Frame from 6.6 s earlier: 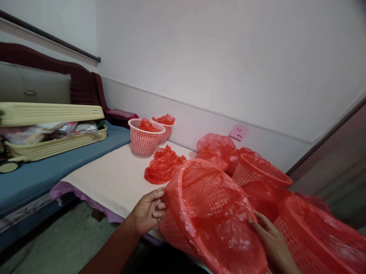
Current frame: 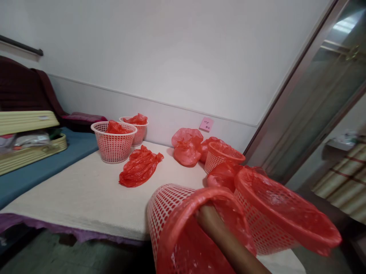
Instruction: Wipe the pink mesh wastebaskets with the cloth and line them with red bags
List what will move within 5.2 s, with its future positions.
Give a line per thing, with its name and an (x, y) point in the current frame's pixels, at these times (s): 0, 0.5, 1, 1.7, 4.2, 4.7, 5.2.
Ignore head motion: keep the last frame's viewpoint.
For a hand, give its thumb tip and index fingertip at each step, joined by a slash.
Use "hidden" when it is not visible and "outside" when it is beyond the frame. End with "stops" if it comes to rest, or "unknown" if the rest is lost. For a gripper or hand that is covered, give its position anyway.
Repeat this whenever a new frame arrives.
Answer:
pink mesh wastebasket: (189, 230) (183, 223) (178, 215) (163, 191) (174, 194) (183, 195) (179, 197)
red plastic liner bag: (203, 236) (190, 225) (177, 214) (162, 173) (172, 177) (182, 180) (179, 184)

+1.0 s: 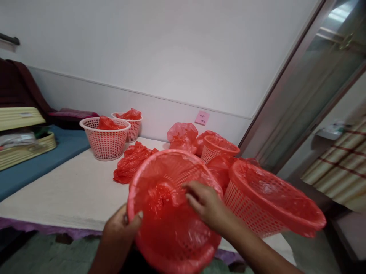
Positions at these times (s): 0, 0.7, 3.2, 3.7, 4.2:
pink mesh wastebasket: (173, 209) (159, 186) (169, 189) (178, 189) (173, 192)
red plastic liner bag: (173, 208) (158, 168) (167, 172) (176, 175) (174, 179)
left hand: (146, 218)/(146, 216) (132, 162)/(132, 165) (201, 193)/(197, 196) (191, 210)/(195, 192) (140, 229)/(138, 236)
right hand: (185, 200)/(179, 197) (201, 208)/(199, 207) unknown

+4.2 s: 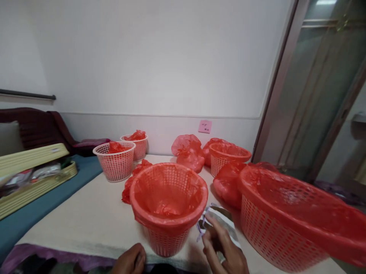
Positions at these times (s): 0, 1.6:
left hand: (143, 255)/(142, 264) (146, 235)/(148, 238)

